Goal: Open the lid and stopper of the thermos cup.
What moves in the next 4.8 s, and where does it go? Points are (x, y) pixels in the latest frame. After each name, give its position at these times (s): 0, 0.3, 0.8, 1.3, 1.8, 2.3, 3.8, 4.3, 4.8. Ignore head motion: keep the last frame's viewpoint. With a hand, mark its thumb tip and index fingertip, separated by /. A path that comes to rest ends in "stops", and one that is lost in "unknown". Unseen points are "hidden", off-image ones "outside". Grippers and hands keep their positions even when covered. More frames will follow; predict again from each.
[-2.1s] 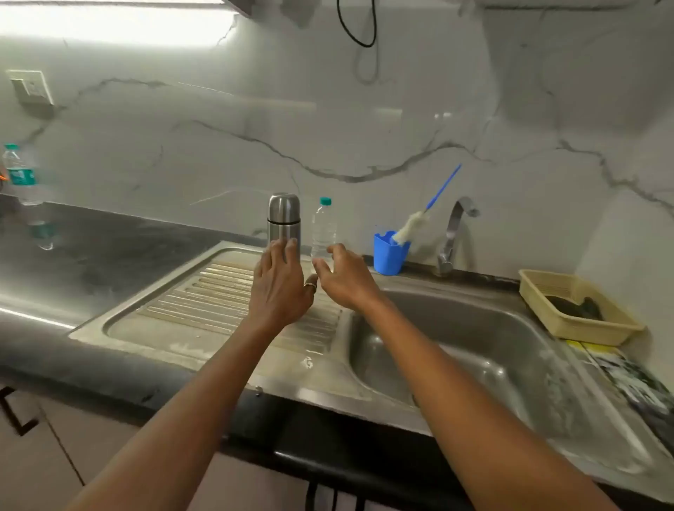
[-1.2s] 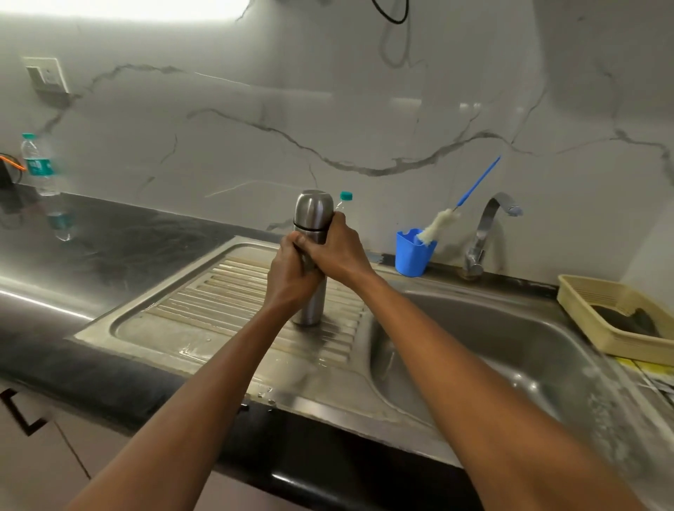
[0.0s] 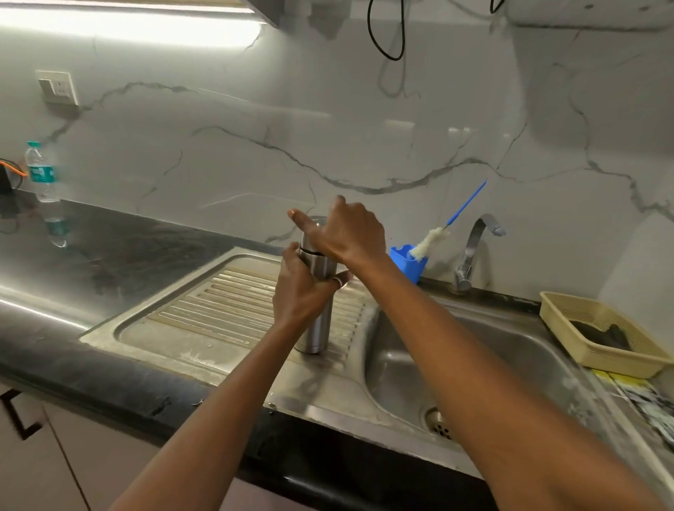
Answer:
steel thermos lid: (315, 234) (314, 232) (316, 233) (321, 238) (321, 237) (320, 234) (319, 232) (320, 231) (325, 214)
left hand: (348, 274)/(303, 246) (342, 270)/(306, 248) (341, 277)/(316, 246) (343, 278)/(323, 251) (344, 280)/(321, 250) (343, 279)/(319, 246) (338, 283)/(320, 246) (341, 281)/(320, 248) (340, 280)/(319, 251)
right hand: (292, 209)/(333, 221) (288, 219)/(324, 227) (298, 220)/(326, 234) (297, 224)/(313, 209) (311, 232)/(321, 206) (313, 228)/(334, 201) (298, 238)/(334, 206) (309, 235)/(335, 202) (307, 218)/(342, 193)

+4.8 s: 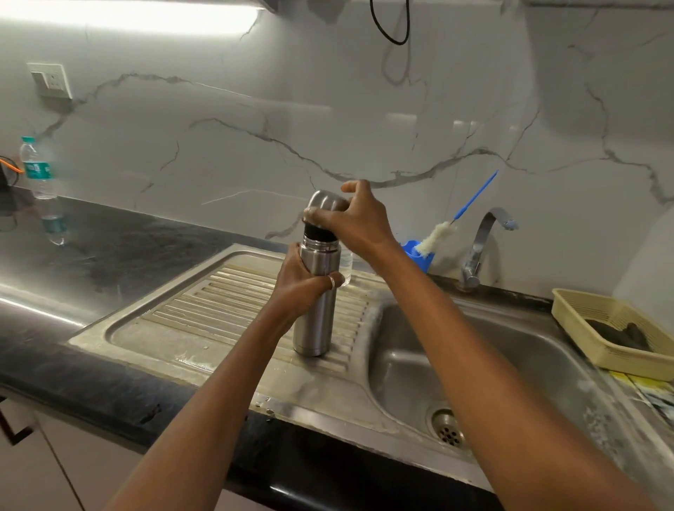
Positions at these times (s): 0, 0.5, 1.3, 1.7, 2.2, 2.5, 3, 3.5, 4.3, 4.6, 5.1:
stainless steel thermos body: (317, 301) (315, 297) (265, 280) stops
steel thermos lid: (325, 208) (362, 247) (308, 319) stops
black thermos stopper: (320, 232) (318, 225) (265, 212) stops
left hand: (342, 278)/(320, 247) (339, 274)/(317, 245) (287, 258)/(265, 230) stops
right hand: (306, 211)/(343, 185) (354, 235)/(365, 236) (300, 321)/(309, 307) (305, 261)/(302, 259) (229, 198)/(268, 204) (244, 200)/(271, 210) (241, 209)/(283, 214) (240, 213)/(269, 193) (245, 212)/(267, 185) (268, 219)/(267, 183) (253, 206)/(273, 175)

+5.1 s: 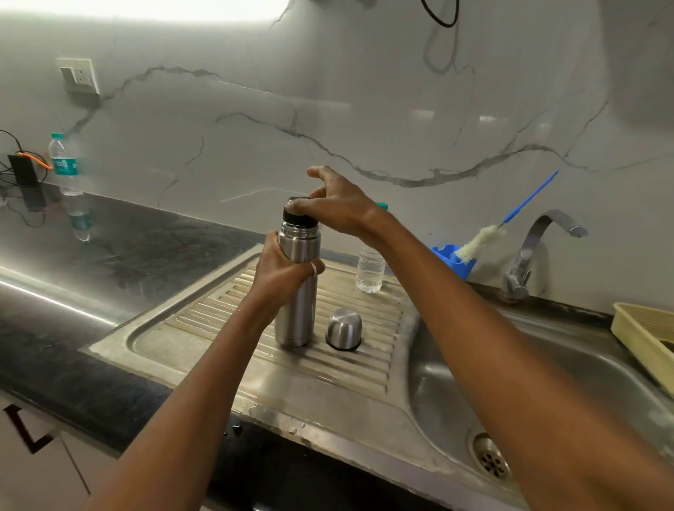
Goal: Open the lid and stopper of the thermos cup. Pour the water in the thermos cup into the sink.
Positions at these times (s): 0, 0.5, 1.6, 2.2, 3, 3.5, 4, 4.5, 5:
stainless steel thermos body: (297, 288) (297, 282) (252, 269) (254, 261) (444, 247) (455, 296) (433, 306) (428, 300) (435, 286)
black thermos stopper: (300, 212) (328, 189) (306, 292) (307, 315) stops
left hand: (322, 265)/(298, 236) (322, 265)/(297, 236) (277, 251)/(248, 227) (279, 243)/(251, 218) (498, 244)/(465, 199) (486, 318)/(495, 278) (453, 328)/(470, 303) (449, 326)/(468, 304) (449, 314)/(478, 301)
right hand: (288, 206)/(309, 171) (319, 177)/(328, 165) (301, 309)/(304, 286) (290, 302)/(305, 280) (529, 283)/(525, 296) (565, 375)/(552, 367) (565, 405)/(567, 417) (553, 414)/(549, 423) (542, 414)/(538, 421)

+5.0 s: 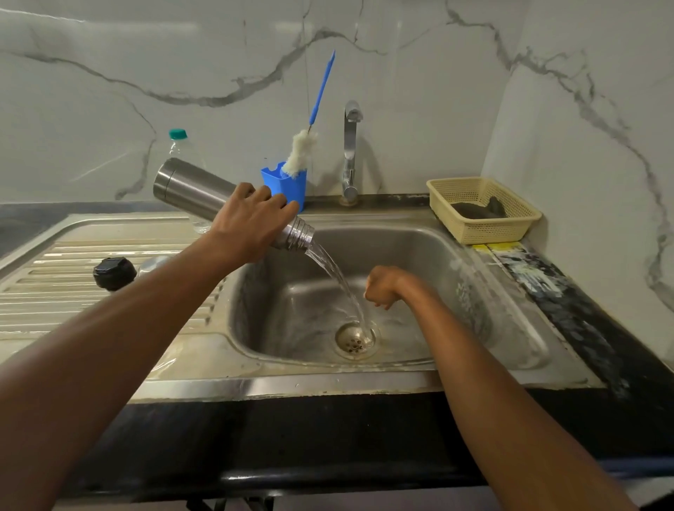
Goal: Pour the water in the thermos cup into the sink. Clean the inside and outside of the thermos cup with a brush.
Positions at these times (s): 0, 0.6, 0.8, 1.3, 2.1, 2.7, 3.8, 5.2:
stainless steel thermos body: (234, 205) (277, 194) (286, 194) (296, 211) (295, 264) (295, 261) (297, 262) (294, 252)
blue-handled bottle brush: (307, 134) (307, 134) (307, 134) (307, 134) (307, 134) (302, 126) (313, 86) (410, 125)
left hand: (259, 230)/(283, 209) (292, 231)/(309, 231) (294, 235)/(313, 232) (325, 228)/(327, 178) (314, 248)/(289, 226) (312, 244)/(290, 226) (315, 245)/(292, 225) (317, 255)/(299, 224)
right hand: (371, 292)/(373, 298) (368, 294)/(371, 303) (367, 294)/(372, 304) (368, 280)/(376, 289) (326, 197)/(327, 209) (283, 134)/(301, 131) (303, 88)/(316, 82) (403, 116)/(402, 117)

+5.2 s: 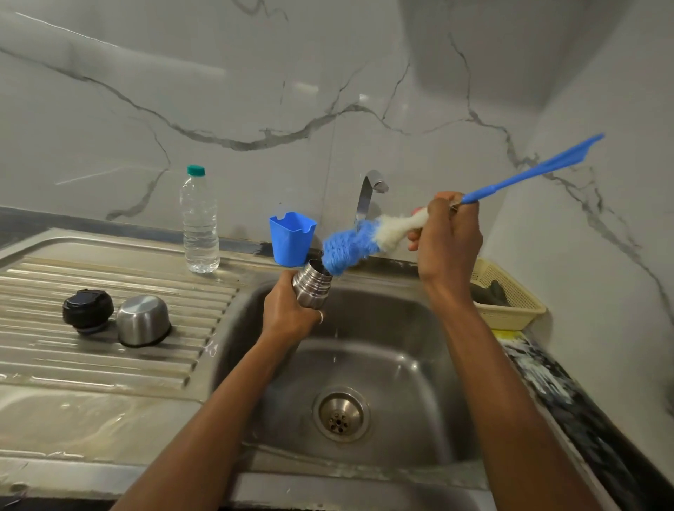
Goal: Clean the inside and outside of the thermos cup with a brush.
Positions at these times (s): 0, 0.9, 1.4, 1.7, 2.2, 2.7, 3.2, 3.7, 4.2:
stainless steel thermos body: (295, 311) (312, 322) (299, 327) (300, 329) (305, 327) (313, 321) (318, 324) (315, 310) (309, 306)
blue-handled bottle brush: (442, 211) (407, 252) (392, 276) (389, 279) (372, 283) (360, 282) (361, 288) (387, 297) (442, 344)
left hand: (319, 318)/(305, 282) (349, 340)/(339, 296) (336, 348)/(330, 300) (336, 350)/(330, 301) (339, 348)/(331, 303) (337, 342)/(330, 302) (343, 344)/(334, 303) (341, 331)/(345, 291) (341, 336)/(355, 297)
right hand: (438, 202)/(434, 200) (399, 246)/(392, 250) (384, 278)/(375, 274) (378, 284)/(371, 278) (359, 287)/(354, 282) (348, 283)/(340, 270) (370, 278)/(363, 272) (446, 238)/(446, 238) (352, 339)/(364, 297)

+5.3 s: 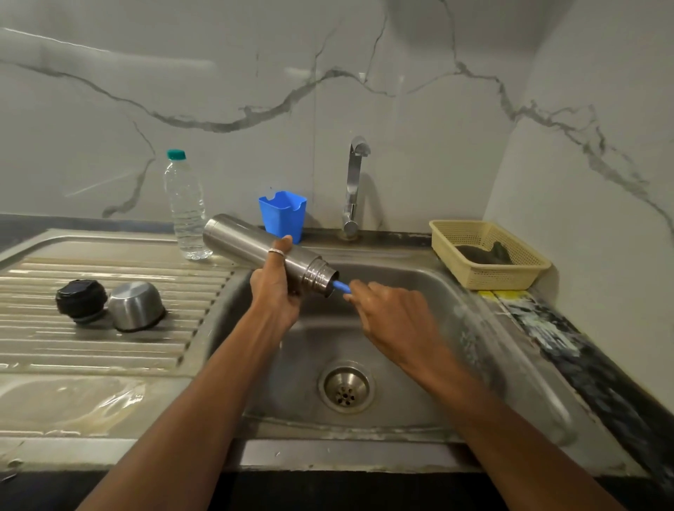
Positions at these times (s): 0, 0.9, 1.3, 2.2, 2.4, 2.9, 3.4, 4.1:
stainless steel thermos body: (270, 253) (284, 251) (281, 249) (267, 250) (269, 250) (269, 246) (266, 251) (277, 249)
right hand: (347, 300)/(357, 301) (347, 303)/(357, 298) (345, 302)/(356, 298) (358, 298)/(371, 294) (363, 290)/(372, 306) (363, 294)/(367, 322) (356, 294)/(373, 308) (358, 288)/(373, 307)

